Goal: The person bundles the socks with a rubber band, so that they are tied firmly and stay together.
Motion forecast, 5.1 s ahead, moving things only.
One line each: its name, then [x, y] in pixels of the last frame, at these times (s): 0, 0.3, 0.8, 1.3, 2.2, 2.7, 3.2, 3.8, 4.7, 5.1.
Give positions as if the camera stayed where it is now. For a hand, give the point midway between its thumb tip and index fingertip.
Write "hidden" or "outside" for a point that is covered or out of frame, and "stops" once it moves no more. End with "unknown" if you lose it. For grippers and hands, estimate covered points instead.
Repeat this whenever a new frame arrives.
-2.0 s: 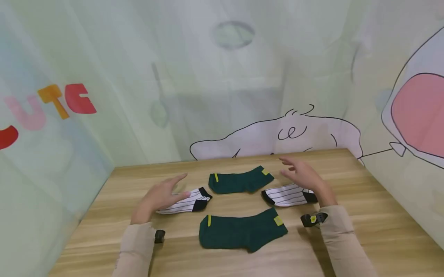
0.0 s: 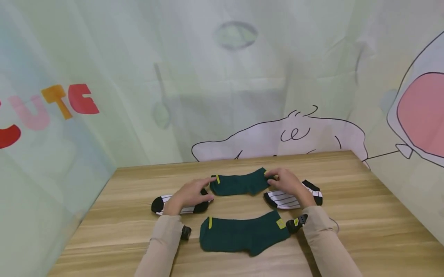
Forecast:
left hand: [208, 186] [208, 186] [205, 186] [205, 184] [200, 181] [199, 182] [197, 182] [195, 183] stops

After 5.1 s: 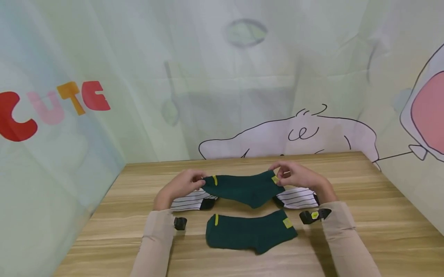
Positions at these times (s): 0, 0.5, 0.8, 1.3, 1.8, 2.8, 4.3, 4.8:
dark green sock with yellow marks: [244, 189] [243, 191] [244, 195] [246, 200] [246, 206] [249, 218] [250, 225] [250, 227]
left hand: [198, 180] [197, 184] [197, 185] [197, 190] [195, 194] [196, 205] [197, 213] [198, 213]
right hand: [264, 176] [264, 178] [265, 181] [268, 188] [267, 192] [271, 201] [272, 209] [272, 210]

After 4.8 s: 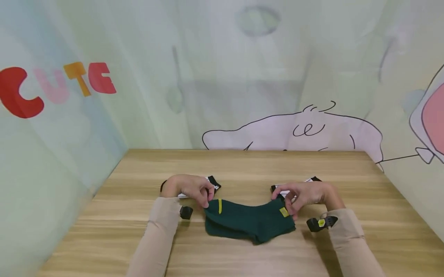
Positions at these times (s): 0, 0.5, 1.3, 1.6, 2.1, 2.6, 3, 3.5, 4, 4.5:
left hand: [200, 202] [205, 201] [203, 205] [203, 205] [205, 202] [210, 197] [218, 189] [227, 184] [238, 180] [249, 181]
right hand: [273, 204] [271, 201] [272, 206] [271, 207] [275, 201] [283, 194] [292, 189] [297, 178] [298, 171] [302, 167]

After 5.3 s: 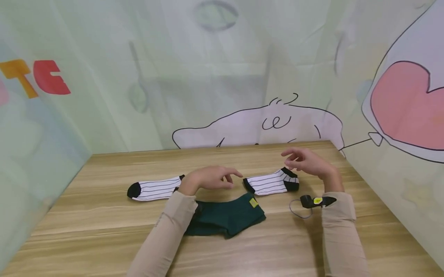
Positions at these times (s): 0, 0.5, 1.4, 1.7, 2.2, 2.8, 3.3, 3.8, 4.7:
white striped sock with black toe and heel: [271, 183] [271, 183] [271, 183] [272, 184] [271, 184] [265, 180] [259, 175] [253, 174] [241, 179]
left hand: [229, 181] [236, 184] [239, 189] [239, 189] [237, 189] [230, 182] [221, 178] [214, 175] [199, 177]
right hand: [274, 160] [280, 164] [279, 171] [279, 173] [280, 174] [278, 171] [273, 168] [269, 167] [260, 169]

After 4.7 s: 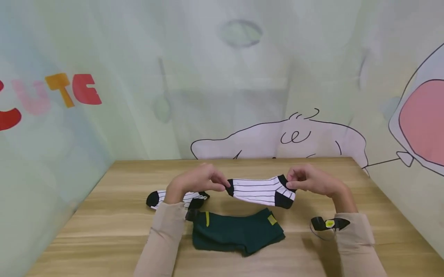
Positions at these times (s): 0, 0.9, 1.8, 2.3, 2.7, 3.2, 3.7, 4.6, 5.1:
white striped sock with black toe and heel: [259, 192] [251, 196] [244, 205] [244, 211] [244, 216] [243, 219] [243, 220] [242, 223] [243, 224]
left hand: [218, 187] [207, 194] [201, 198] [202, 203] [201, 208] [201, 209] [200, 210] [201, 214] [201, 217]
right hand: [279, 183] [273, 190] [266, 199] [267, 203] [267, 208] [265, 212] [265, 214] stops

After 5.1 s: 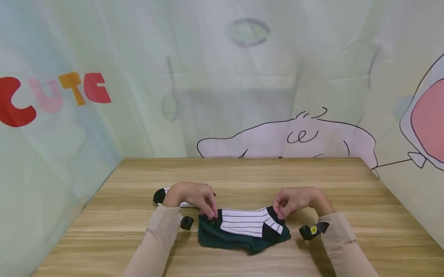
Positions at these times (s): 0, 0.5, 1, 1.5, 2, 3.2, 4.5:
left hand: [207, 215] [207, 215] [210, 211] [211, 204] [209, 196] [197, 184] [183, 184]
right hand: [270, 215] [269, 214] [269, 212] [264, 206] [260, 196] [252, 186] [222, 174]

